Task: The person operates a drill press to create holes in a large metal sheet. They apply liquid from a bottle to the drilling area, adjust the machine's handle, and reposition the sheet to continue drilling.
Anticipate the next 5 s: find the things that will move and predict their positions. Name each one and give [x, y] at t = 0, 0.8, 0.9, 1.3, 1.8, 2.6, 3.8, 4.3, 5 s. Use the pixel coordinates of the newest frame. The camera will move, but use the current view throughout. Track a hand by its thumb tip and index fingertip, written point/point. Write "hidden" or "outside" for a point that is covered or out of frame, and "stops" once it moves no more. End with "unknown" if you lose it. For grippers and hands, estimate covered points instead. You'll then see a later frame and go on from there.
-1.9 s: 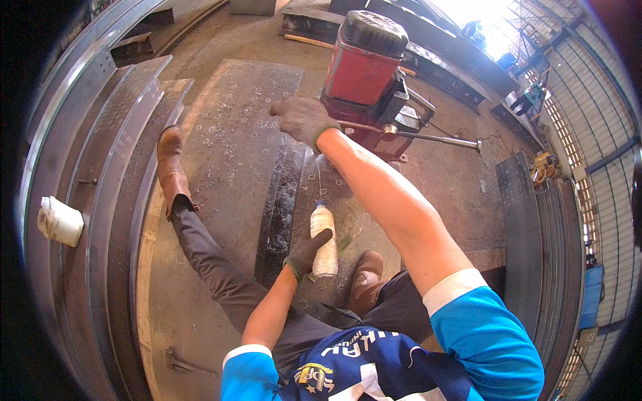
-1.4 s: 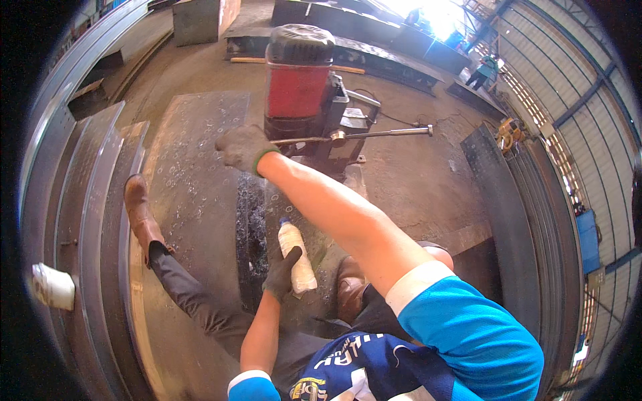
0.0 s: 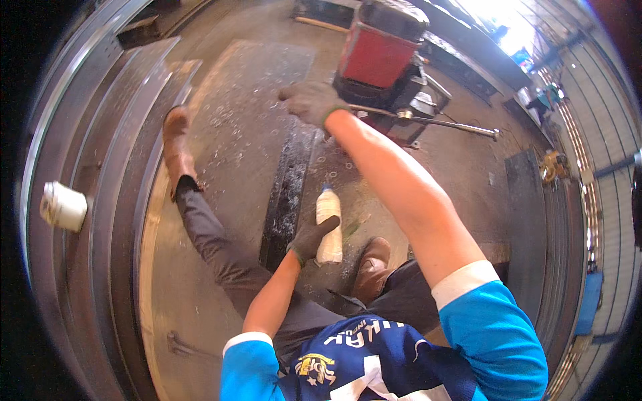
white plastic squeeze bottle with blue cap: [329, 226] [329, 225] [329, 224] [328, 226] [328, 224] [324, 234] [324, 236] [320, 236] [327, 226]
left hand: [337, 220]/[332, 214] [338, 219]/[333, 213] [337, 217]/[333, 212] [337, 219]/[335, 214] [334, 220]/[326, 210] [335, 220]/[326, 197] [337, 218]/[326, 197] [330, 216]/[324, 205] [335, 217]/[327, 204]
right hand: [293, 110]/[283, 101] [296, 105]/[284, 97] [295, 106]/[284, 98] [294, 108]/[285, 100] [290, 112]/[282, 104] [274, 112]/[278, 107] [271, 120]/[277, 111] [272, 124]/[278, 113] [277, 122]/[276, 109]

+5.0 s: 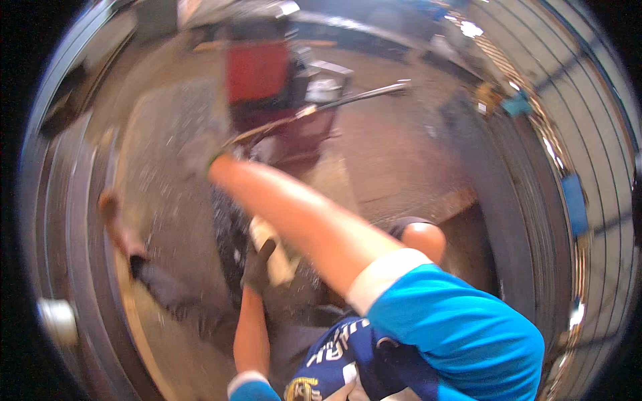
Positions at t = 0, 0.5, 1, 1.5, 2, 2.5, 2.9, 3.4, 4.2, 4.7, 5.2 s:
white plastic squeeze bottle with blue cap: [273, 251] [257, 259] stops
metal drill press feed handle: [308, 110] [296, 119] stops
right hand: [189, 172]/[184, 159] [200, 159]/[189, 156] [199, 160]/[187, 158] [200, 162]/[188, 160] [199, 161]/[188, 161] [203, 161]/[187, 161] stops

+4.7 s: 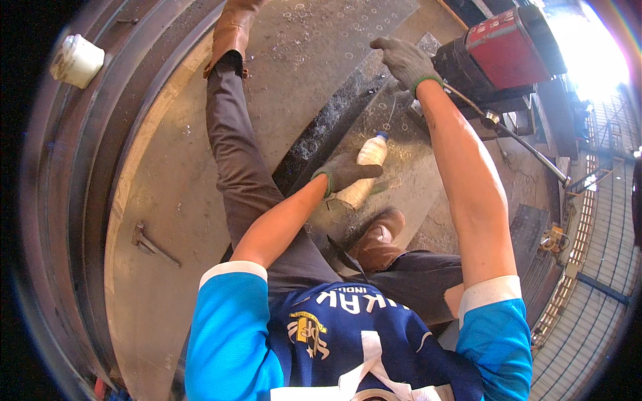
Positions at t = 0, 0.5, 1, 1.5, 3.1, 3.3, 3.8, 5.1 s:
white plastic squeeze bottle with blue cap: [364, 170] [364, 170] [363, 170] [362, 171] [337, 106] [307, 82] stops
metal drill press feed handle: [491, 119] [491, 119] [490, 120] [491, 119] [488, 120] [485, 116] [479, 111] [466, 104]
left hand: [380, 172]/[370, 160] [380, 172]/[369, 159] [380, 172]/[369, 159] [380, 173]/[371, 159] [341, 120]/[320, 109] [305, 90]/[290, 86] [342, 199]/[339, 171] [295, 146]/[288, 144]
right hand: [385, 58]/[375, 45] [388, 57]/[372, 44] [387, 58]/[373, 44] [389, 58]/[374, 45] [369, 60]/[360, 49] [360, 58]/[360, 49] [355, 59]/[358, 50] [356, 56]/[358, 44]

